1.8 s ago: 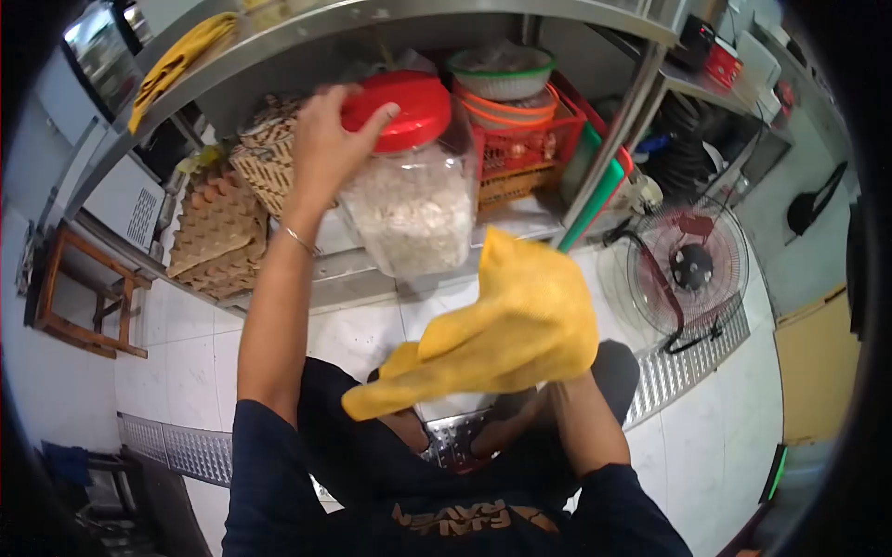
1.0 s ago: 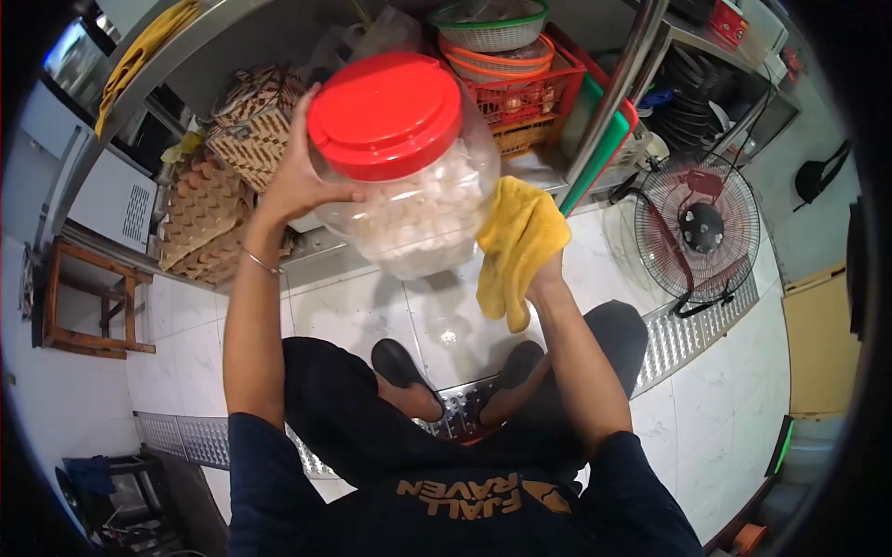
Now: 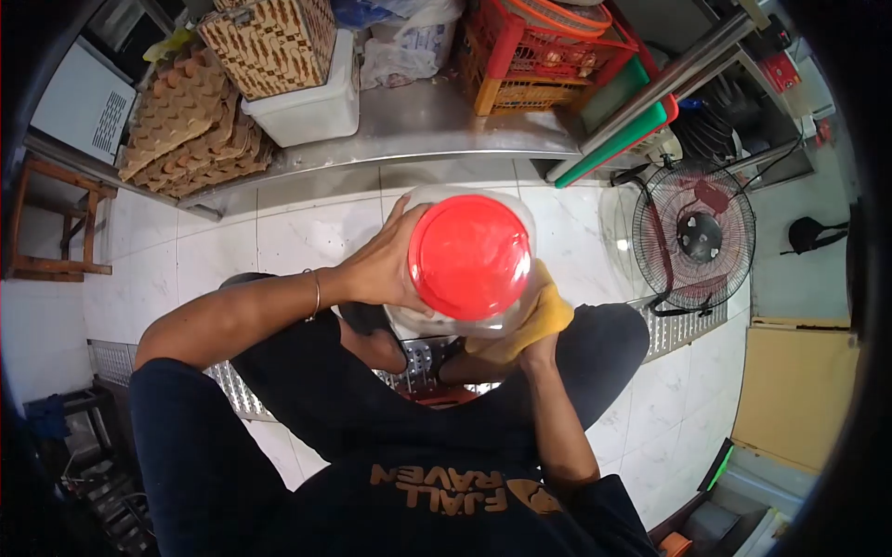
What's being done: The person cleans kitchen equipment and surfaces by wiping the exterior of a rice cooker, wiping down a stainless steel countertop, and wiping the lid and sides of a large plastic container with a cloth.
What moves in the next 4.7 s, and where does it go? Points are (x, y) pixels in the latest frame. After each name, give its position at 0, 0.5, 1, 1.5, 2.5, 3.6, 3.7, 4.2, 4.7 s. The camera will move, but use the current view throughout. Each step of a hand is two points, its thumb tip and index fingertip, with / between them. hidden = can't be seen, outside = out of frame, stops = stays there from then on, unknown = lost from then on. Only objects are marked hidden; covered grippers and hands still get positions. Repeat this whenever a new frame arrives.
clear plastic jar with red lid: (466, 262) (445, 265) (462, 241) (462, 243) (448, 250) (465, 261) (467, 259) (467, 255) (424, 250)
yellow cloth: (537, 317) (462, 227) (469, 270) (464, 280) (444, 254) (499, 286) (498, 283) (523, 301) (617, 259)
left hand: (431, 312)/(440, 203) (416, 299)/(449, 205) (420, 287)/(450, 202) (420, 284)/(448, 197) (414, 293)/(447, 203) (445, 277)/(446, 202) (455, 273)/(446, 208) (475, 293)/(484, 265) (418, 220)/(446, 182)
right hand: (545, 282)/(533, 268) (462, 218)/(490, 173) (466, 302)/(478, 249) (440, 328)/(445, 279) (433, 243)/(435, 207) (538, 265)/(535, 255) (526, 282)/(531, 269) (576, 268)/(562, 255) (637, 269)/(618, 238)

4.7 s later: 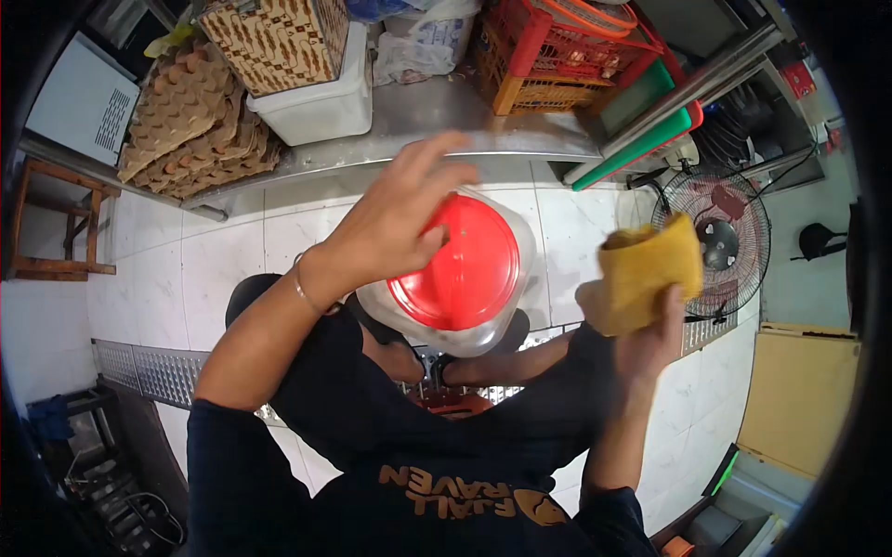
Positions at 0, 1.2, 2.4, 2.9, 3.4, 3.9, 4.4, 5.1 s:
clear plastic jar with red lid: (450, 265) (467, 269) (495, 264) (476, 236) (481, 238) (495, 234) (477, 219) (449, 274)
yellow cloth: (648, 274) (505, 283) (518, 289) (519, 249) (520, 274) (477, 297) (494, 288) (509, 300)
left hand: (443, 231)/(476, 191) (410, 318)/(459, 195) (445, 300)/(465, 185) (413, 258)/(474, 156) (422, 264)/(476, 153) (482, 195)/(465, 117) (502, 154)/(456, 133) (498, 250)/(487, 216)
right hand: (668, 286)/(649, 252) (476, 325)/(477, 279) (504, 329)/(523, 291) (528, 233)/(534, 210) (493, 277)/(511, 259) (443, 315)/(466, 288) (475, 301)/(500, 271) (493, 293)/(499, 265)

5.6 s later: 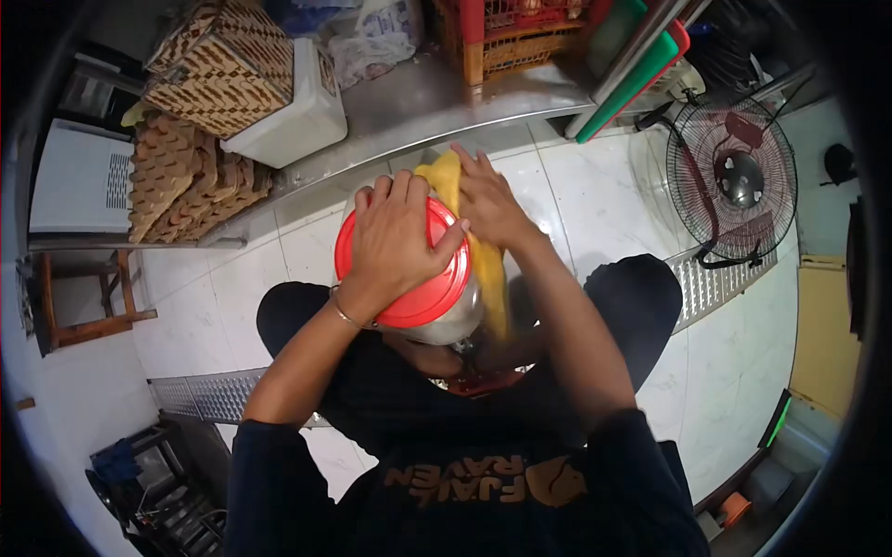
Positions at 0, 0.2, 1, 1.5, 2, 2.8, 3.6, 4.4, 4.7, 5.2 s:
clear plastic jar with red lid: (415, 253) (406, 263) (393, 257) (396, 279) (430, 305) (401, 318) (449, 282) (395, 266) (375, 242) (371, 253)
yellow cloth: (471, 226) (464, 202) (459, 219) (481, 282) (440, 232) (393, 250) (521, 265) (457, 252) (450, 215) (440, 259)
left hand: (458, 226)/(419, 189) (437, 230)/(375, 194) (412, 263)/(427, 201) (426, 246)/(384, 230) (469, 294)/(433, 258) (492, 330)/(467, 288) (481, 265)/(459, 226) (370, 211)/(349, 199) (343, 186)/(317, 158) (379, 254)/(345, 193)
right hand: (460, 194)/(454, 187) (449, 182)/(448, 180) (422, 180)/(402, 171) (480, 299)/(475, 278) (425, 233)/(413, 228) (404, 264)/(398, 249) (515, 268)/(499, 250) (442, 264)/(439, 239) (441, 212)/(436, 198) (457, 240)/(436, 231)

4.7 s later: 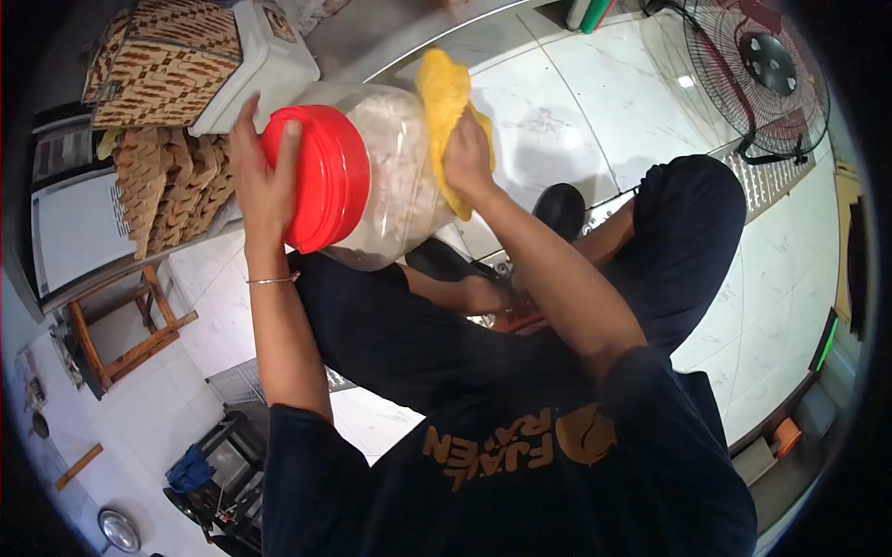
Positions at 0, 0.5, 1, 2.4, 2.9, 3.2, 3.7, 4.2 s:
clear plastic jar with red lid: (365, 175) (373, 190) (425, 137) (466, 116) (450, 127) (446, 119) (462, 143) (428, 149)
yellow cloth: (450, 125) (459, 181) (535, 155) (582, 100) (468, 118) (549, 101) (554, 162) (482, 148)
left hand: (305, 122)/(273, 104) (365, 186)/(309, 129) (308, 171)/(286, 147) (341, 133)/(378, 129) (304, 113)/(307, 104) (358, 89)/(326, 74) (403, 161)/(368, 101) (322, 104)/(302, 84)
right hand: (438, 124)/(430, 110) (473, 156)/(448, 152) (564, 111)/(537, 103) (576, 83)/(592, 79) (390, 175)/(385, 113) (530, 55)/(537, 41) (582, 110)/(558, 107) (415, 183)/(411, 125)

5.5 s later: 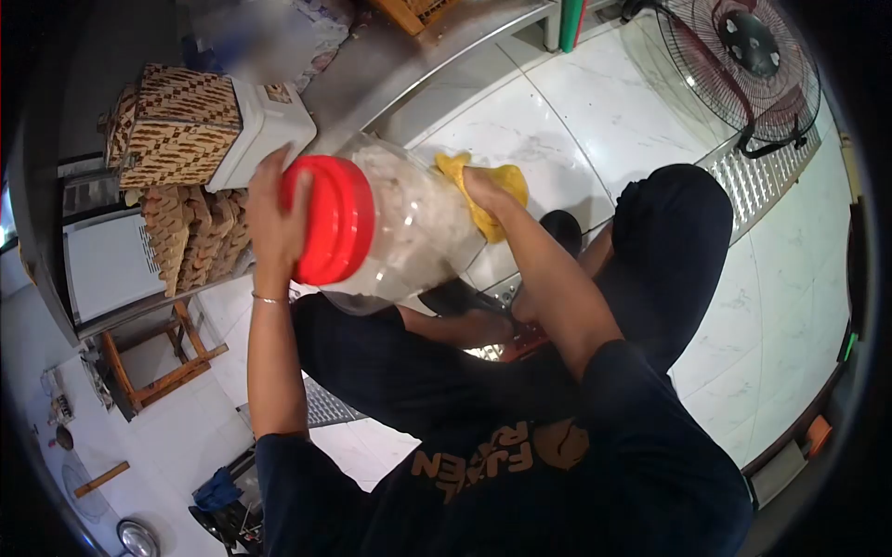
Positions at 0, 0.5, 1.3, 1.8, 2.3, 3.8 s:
clear plastic jar with red lid: (383, 223) (379, 243) (389, 262) (372, 277) (369, 238) (452, 268)
yellow cloth: (488, 192) (402, 190) (443, 186) (408, 214) (458, 194) (517, 167)
left hand: (316, 177)/(298, 152) (305, 196)/(303, 172) (378, 325)/(370, 262) (349, 266)/(333, 220) (348, 232)/(329, 190) (493, 382)/(507, 339)
right hand: (445, 171)/(439, 178) (387, 165)/(389, 136) (421, 166)/(417, 165) (378, 203)/(374, 188) (424, 193)/(428, 166) (461, 175)/(462, 184)

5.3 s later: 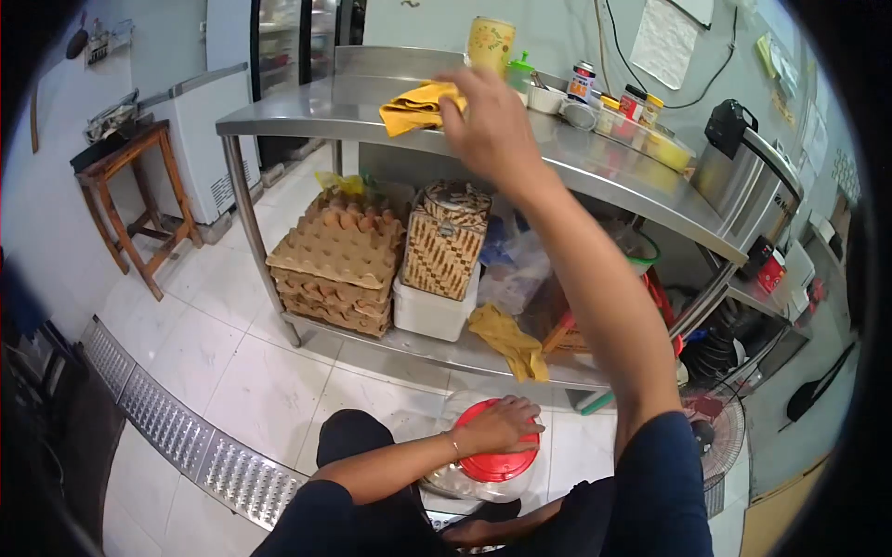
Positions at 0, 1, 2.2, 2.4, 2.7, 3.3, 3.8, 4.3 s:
clear plastic jar with red lid: (485, 448) (484, 447) (496, 438) (494, 422) (493, 414) (474, 417) (479, 403) (553, 420)
yellow cloth: (421, 107) (647, 341) (634, 444) (647, 444) (645, 450) (667, 456) (637, 467) (574, 510)
left hand: (532, 451)/(536, 431) (536, 404)/(551, 363) (539, 445)/(545, 406) (530, 412)/(525, 375) (532, 359)/(513, 346) (498, 338)/(490, 338) (514, 356)/(497, 350) (591, 394)/(578, 373)
right hand: (446, 106)/(443, 84) (691, 204)/(678, 201) (635, 468)/(627, 444) (658, 465)/(652, 440) (651, 470)/(643, 447) (651, 476)/(645, 452) (643, 468)/(622, 445) (568, 495)/(538, 481)

